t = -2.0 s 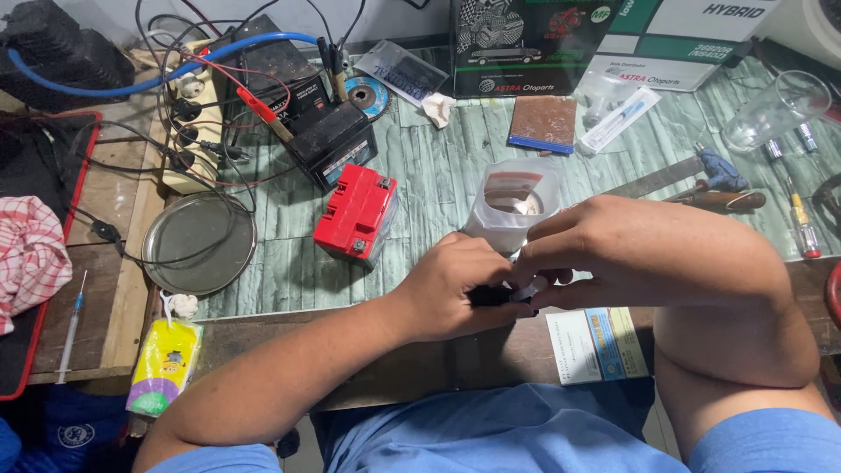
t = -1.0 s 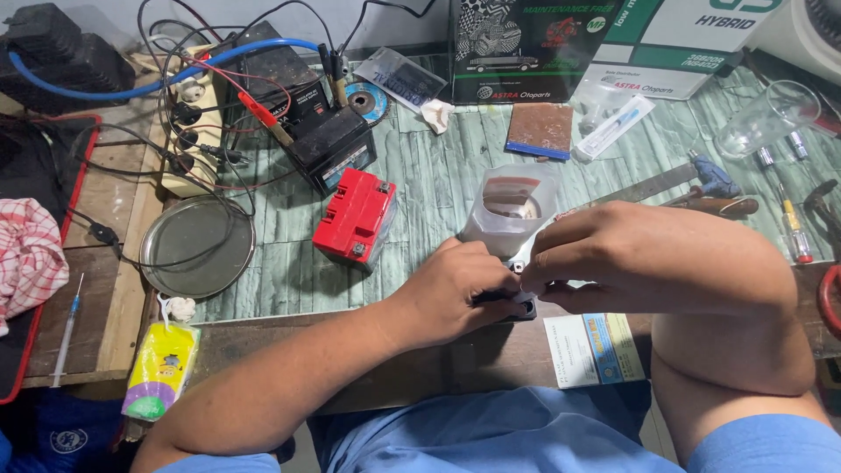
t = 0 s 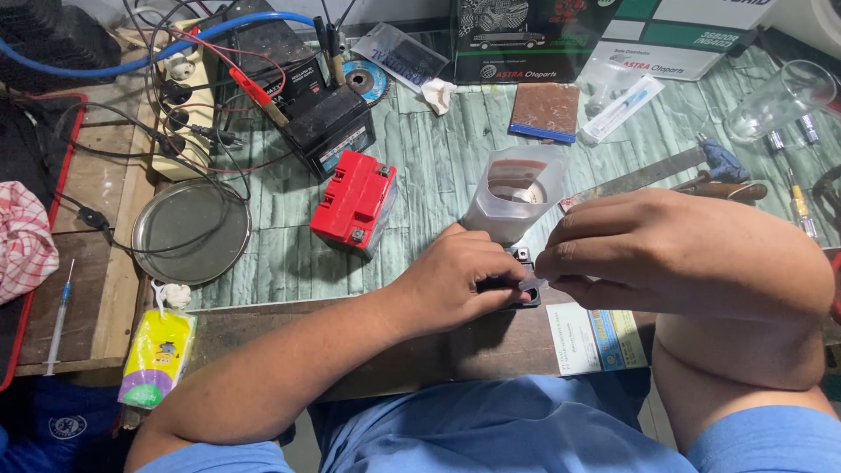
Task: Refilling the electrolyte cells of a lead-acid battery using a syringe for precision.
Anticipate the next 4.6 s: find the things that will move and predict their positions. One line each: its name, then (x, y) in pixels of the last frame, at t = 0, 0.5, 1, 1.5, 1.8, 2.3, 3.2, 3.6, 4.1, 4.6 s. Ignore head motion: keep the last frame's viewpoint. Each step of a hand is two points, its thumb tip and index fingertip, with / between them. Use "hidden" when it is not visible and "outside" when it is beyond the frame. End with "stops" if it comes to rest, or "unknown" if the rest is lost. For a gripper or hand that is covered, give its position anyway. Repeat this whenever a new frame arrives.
clear plastic syringe with blue needle hub: (531, 281) (531, 280) (532, 280) (532, 281) (527, 276) (523, 279) (604, 116) (581, 128) (579, 136) (603, 222)
left hand: (518, 299)/(527, 284) (519, 299)/(524, 283) (522, 299)/(522, 285) (525, 302)/(516, 286) (521, 303)/(509, 285) (523, 315)/(515, 272) (492, 276)/(482, 244) (493, 273)/(484, 249) (488, 266)/(484, 250) (480, 258)/(487, 256)
right hand: (561, 300)/(541, 278) (563, 300)/(540, 278) (566, 306)/(544, 280) (552, 291)/(535, 275) (543, 288)/(518, 283) (545, 288)/(522, 292) (662, 64)/(630, 44) (622, 84)/(611, 64) (616, 93)/(605, 93) (658, 226)/(639, 208)

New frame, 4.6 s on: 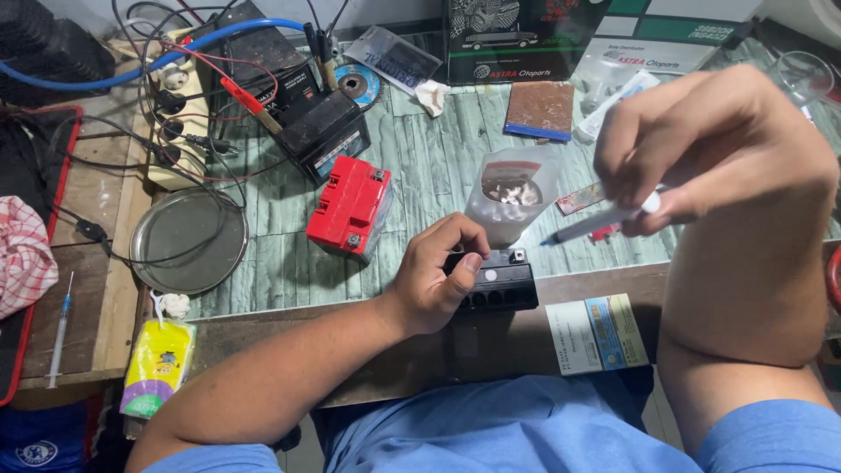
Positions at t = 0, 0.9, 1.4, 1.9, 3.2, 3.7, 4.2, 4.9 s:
clear plastic syringe with blue needle hub: (598, 221) (539, 282) (528, 285) (528, 287) (536, 280) (538, 279) (541, 278) (545, 277)
left hand: (476, 260)/(483, 257) (491, 260)/(487, 269) (499, 272)/(497, 271) (508, 291)/(525, 268) (525, 284)/(538, 286) (527, 285)/(537, 288) (528, 283)/(548, 280) (526, 281)/(547, 279)
right hand: (652, 224)/(633, 206) (565, 295)/(541, 288) (541, 289)/(526, 288) (538, 299)/(522, 287) (545, 292)/(526, 277) (550, 297)/(550, 275) (554, 291)/(547, 271) (558, 291)/(547, 269)

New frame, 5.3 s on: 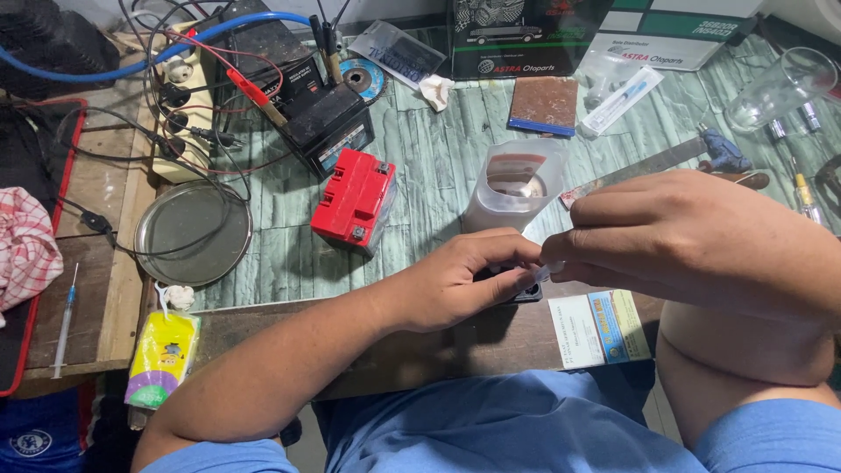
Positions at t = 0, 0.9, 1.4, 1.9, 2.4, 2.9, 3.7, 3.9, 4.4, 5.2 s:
clear plastic syringe with blue needle hub: (549, 269) (546, 276) (571, 246) (623, 69) (570, 76) (565, 84) (558, 105) (556, 109) (551, 119) (568, 121)
left hand: (530, 275)/(549, 272) (529, 279)/(548, 267) (489, 230)/(503, 221) (488, 243)/(495, 250) (489, 262)/(498, 266) (488, 262)/(497, 268) (485, 265)/(497, 271) stops
right hand: (565, 281)/(560, 260) (550, 288)/(549, 280) (583, 259)/(562, 243) (622, 75)/outside (558, 94)/(582, 5) (546, 103)/(565, 20) (543, 107)/(555, 53) (542, 107)/(554, 57) (535, 111)/(542, 72) (544, 122)/(557, 82)

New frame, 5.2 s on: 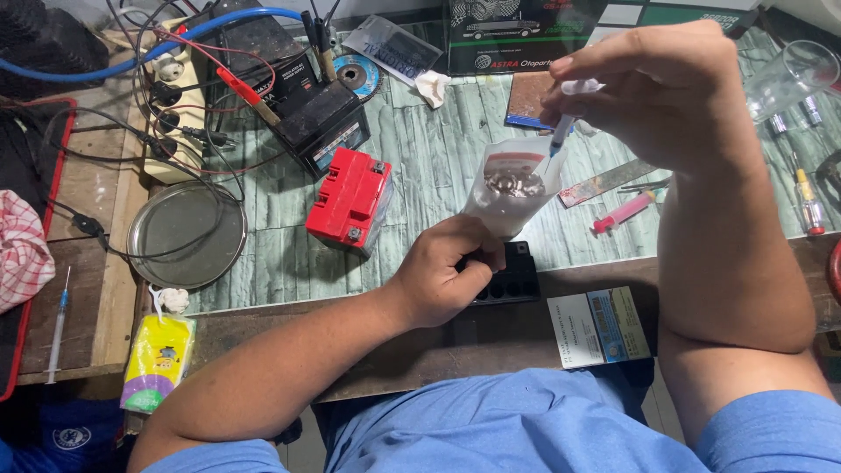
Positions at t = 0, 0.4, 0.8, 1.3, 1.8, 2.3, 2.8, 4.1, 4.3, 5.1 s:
clear plastic syringe with blue needle hub: (568, 116) (582, 110) (575, 109) (581, 103) (576, 106) (591, 120) (532, 267) (526, 285) (525, 285) (528, 273)
left hand: (479, 264)/(495, 268) (479, 263)/(493, 266) (481, 264)/(496, 266) (481, 264)/(495, 266) (481, 264)/(496, 266) (480, 264)/(492, 267) (480, 260)/(495, 266) (495, 277)/(504, 269) (528, 304)/(525, 274) (536, 297)/(527, 275)
right hand: (544, 117)/(557, 75) (565, 107)/(594, 74) (553, 108)/(571, 78) (561, 100)/(577, 72) (556, 106)/(571, 80) (581, 113)/(601, 82) (542, 272)/(542, 251) (537, 300)/(525, 290) (529, 299)/(532, 290) (546, 290)/(520, 277)

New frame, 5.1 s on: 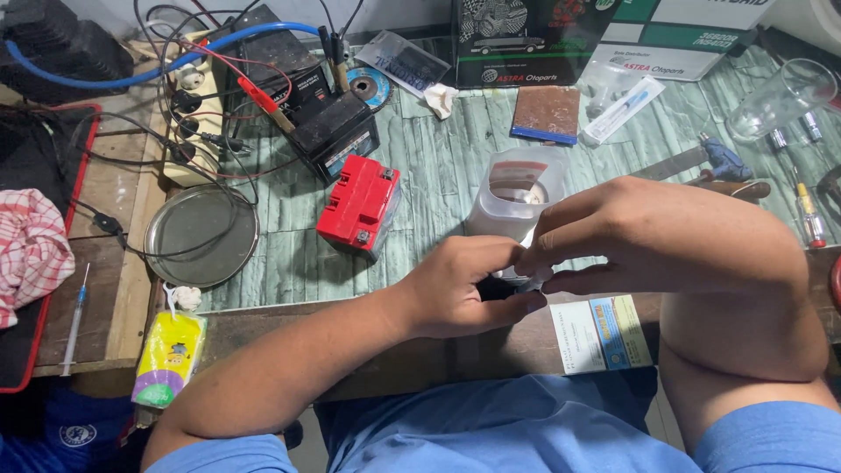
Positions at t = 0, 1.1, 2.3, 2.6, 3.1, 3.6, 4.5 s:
left hand: (538, 301)/(529, 280) (532, 292)/(528, 276) (539, 296)/(546, 272) (539, 293)/(536, 284) (538, 293)/(534, 283) (539, 290)/(547, 273) (539, 291)/(534, 281)
right hand: (547, 293)/(522, 280) (526, 285)/(555, 276) (568, 272)/(531, 275) (556, 282)/(540, 282) (562, 290)/(528, 267) (569, 302)/(531, 275) (557, 284)/(539, 270)

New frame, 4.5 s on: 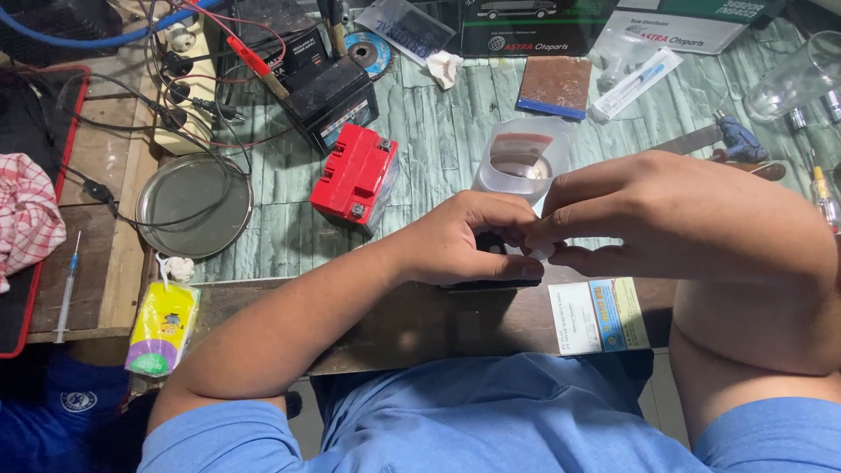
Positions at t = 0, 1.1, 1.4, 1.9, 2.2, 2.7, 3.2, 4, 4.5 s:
clear plastic syringe with blue needle hub: (539, 251) (544, 254) (545, 253) (547, 251) (549, 251) (548, 250) (548, 250) (541, 251) (555, 233)
left hand: (538, 271)/(533, 261) (543, 273)/(546, 257) (541, 273)/(543, 257) (542, 272)/(546, 255) (540, 272)/(548, 256) (540, 272)/(548, 256) (539, 272)/(549, 255) (541, 274)/(529, 257) (472, 205)/(496, 187)
right hand: (556, 263)/(538, 249) (564, 257)/(570, 247) (569, 258)/(567, 243) (579, 253)/(561, 235) (582, 254)/(556, 232) (583, 255)/(556, 233) (584, 253)/(562, 232) (552, 272)/(523, 247) (579, 250)/(537, 215)

